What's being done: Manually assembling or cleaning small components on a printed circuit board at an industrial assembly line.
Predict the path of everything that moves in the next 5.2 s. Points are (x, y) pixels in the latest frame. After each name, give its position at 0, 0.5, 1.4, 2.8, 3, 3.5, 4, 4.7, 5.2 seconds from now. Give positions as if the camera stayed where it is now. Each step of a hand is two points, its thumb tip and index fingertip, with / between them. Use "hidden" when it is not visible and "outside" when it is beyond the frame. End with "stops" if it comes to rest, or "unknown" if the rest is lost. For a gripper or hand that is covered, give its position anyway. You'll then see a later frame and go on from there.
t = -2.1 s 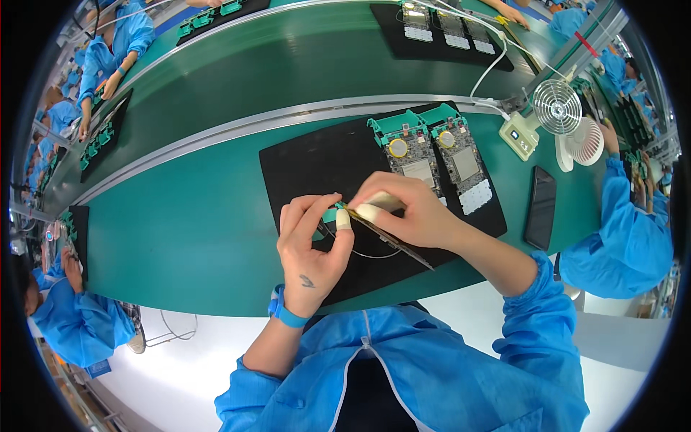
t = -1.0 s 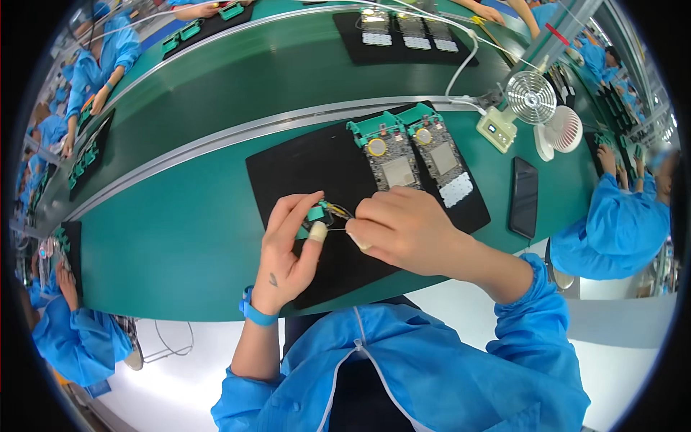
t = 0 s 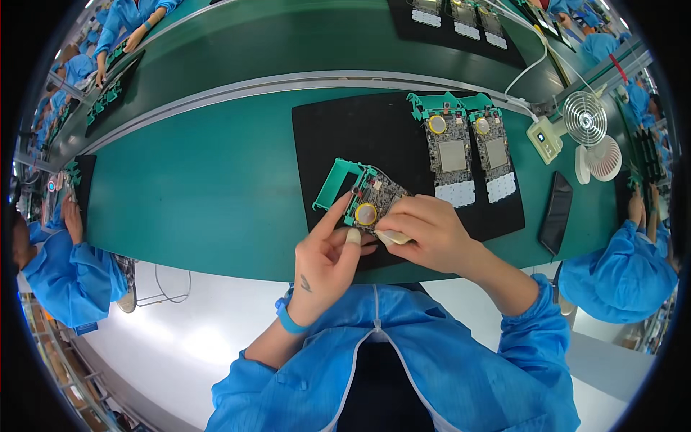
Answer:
left hand: (357, 235)/(348, 194) (360, 233)/(350, 193) (362, 238)/(349, 195) (369, 229)/(353, 184) (377, 227)/(357, 174) (378, 232)/(356, 176) (376, 227)/(359, 173) (381, 227)/(359, 170) (360, 215)/(341, 165)
right hand: (389, 246)/(386, 230) (387, 243)/(384, 226) (372, 249)/(381, 234) (398, 249)/(398, 226) (401, 249)/(401, 229) (387, 249)/(398, 226) (396, 243)/(399, 227) (392, 246)/(397, 228) (408, 234)/(394, 218)

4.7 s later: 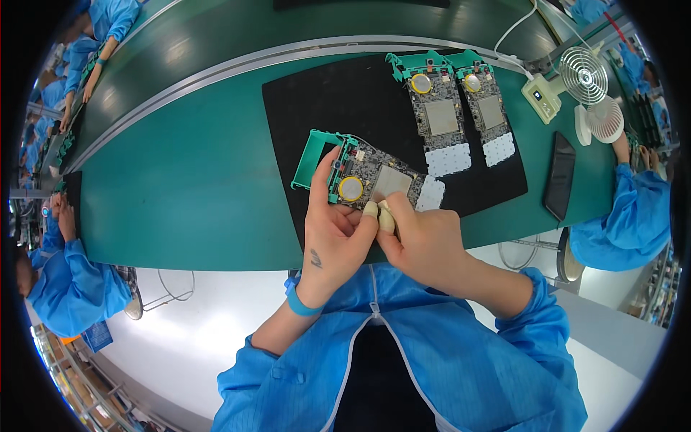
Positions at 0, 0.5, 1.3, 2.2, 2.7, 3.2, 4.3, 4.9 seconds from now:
circuit board with green bracket: (373, 178) (352, 175) (356, 173) (353, 188) (350, 188) (349, 192) (352, 192) (364, 151)
small white pry tool: (388, 211) (388, 206) (401, 147) (375, 163) (362, 169) (364, 178) (373, 185) (461, 165)
left hand: (368, 210)/(335, 148) (344, 198)/(315, 145) (338, 202)/(311, 147) (335, 191)/(343, 156) (337, 175)/(341, 159) (338, 181)/(340, 163) (339, 184)/(335, 171) (267, 136)/(257, 110)
right hand: (383, 227)/(386, 208) (399, 213)/(381, 198) (399, 163)/(393, 142) (369, 182)/(370, 155) (368, 187)/(364, 160) (369, 188)/(365, 169) (368, 197)/(377, 178) (456, 185)/(451, 161)

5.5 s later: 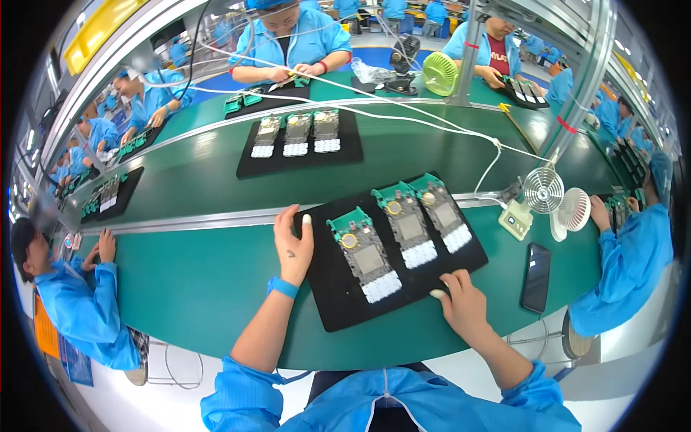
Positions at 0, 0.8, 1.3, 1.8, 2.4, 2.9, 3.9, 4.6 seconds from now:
circuit board with green bracket: (364, 254) (370, 235) (376, 237) (380, 270) (375, 231) (389, 263) stops
circuit board with green bracket: (407, 224) (413, 209) (417, 211) (418, 249) (407, 216) (414, 240) stops
circuit board with green bracket: (442, 213) (448, 201) (451, 203) (451, 241) (435, 212) (439, 232) stops
black foam mat: (389, 249) (396, 232) (400, 234) (402, 265) (398, 225) (409, 254) stops
left hand: (307, 219)/(299, 207) (325, 226)/(316, 213) (330, 227)/(324, 217) (335, 241)/(328, 231) (367, 276)/(361, 266) (431, 317)/(431, 291) (442, 320)/(441, 296) (448, 323)/(448, 299)
right hand: (438, 294)/(444, 281) (433, 275)/(444, 266) (436, 278)/(447, 267) (434, 289)/(446, 280) (404, 228)/(410, 221) (408, 309)/(407, 302) (415, 314)/(414, 308) (421, 317)/(420, 311)

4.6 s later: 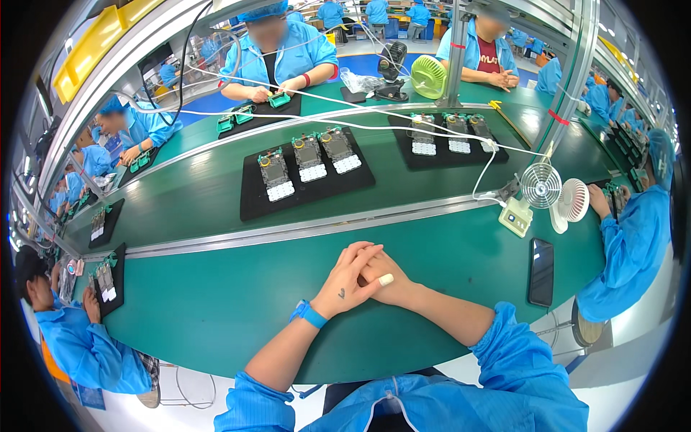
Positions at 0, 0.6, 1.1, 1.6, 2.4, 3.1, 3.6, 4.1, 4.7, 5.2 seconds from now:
black foam mat: (448, 140) (448, 140) (448, 140) (448, 140) (446, 145) (438, 204) (440, 286) (441, 275) stops
circuit board with green bracket: (422, 134) (422, 134) (422, 134) (422, 134) (418, 140) (421, 216) (393, 297) (407, 292) (425, 289) (423, 286)
circuit board with green bracket: (457, 133) (457, 133) (457, 133) (457, 133) (454, 139) (462, 189) (466, 272) (476, 251) stops
circuit board with green bracket: (482, 133) (482, 133) (482, 133) (482, 133) (478, 139) (469, 173) (485, 257) (489, 251) stops
left hand: (385, 281)/(381, 249) (393, 282)/(389, 248) (401, 282)/(397, 249) (408, 282)/(404, 249) (397, 252)/(388, 237) (384, 246)/(381, 241) (359, 309)/(342, 284) (392, 318)/(369, 287) (439, 317)/(432, 316) (433, 311)/(427, 316)
right hand: (355, 280)/(353, 272) (363, 281)/(361, 273) (370, 283)/(367, 275) (376, 283)/(373, 274) (394, 173)/(416, 160) (431, 272)/(442, 264) (524, 265)/(525, 257) (452, 317)/(448, 302) (456, 314)/(457, 298) (442, 316)/(446, 301)

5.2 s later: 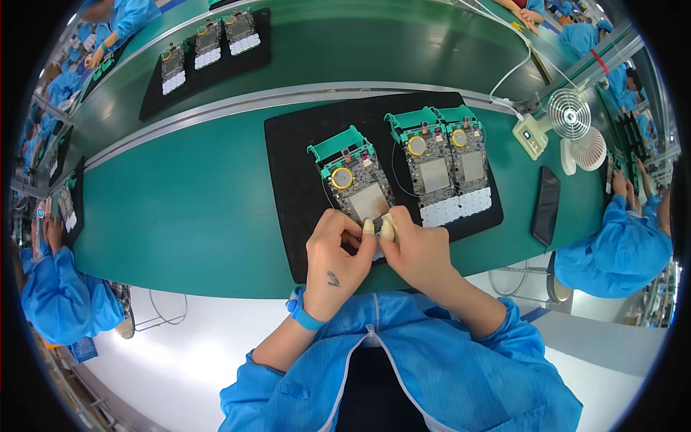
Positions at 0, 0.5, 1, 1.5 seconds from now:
small white pry tool: (389, 224) (403, 191) (362, 180) (367, 179)
left hand: (367, 229)/(356, 235) (323, 181)/(325, 153) (348, 198)/(334, 160) (338, 202)/(337, 172)
right hand: (382, 235)/(389, 217) (399, 202)/(396, 185) (367, 189)/(359, 166) (362, 187)/(354, 177)

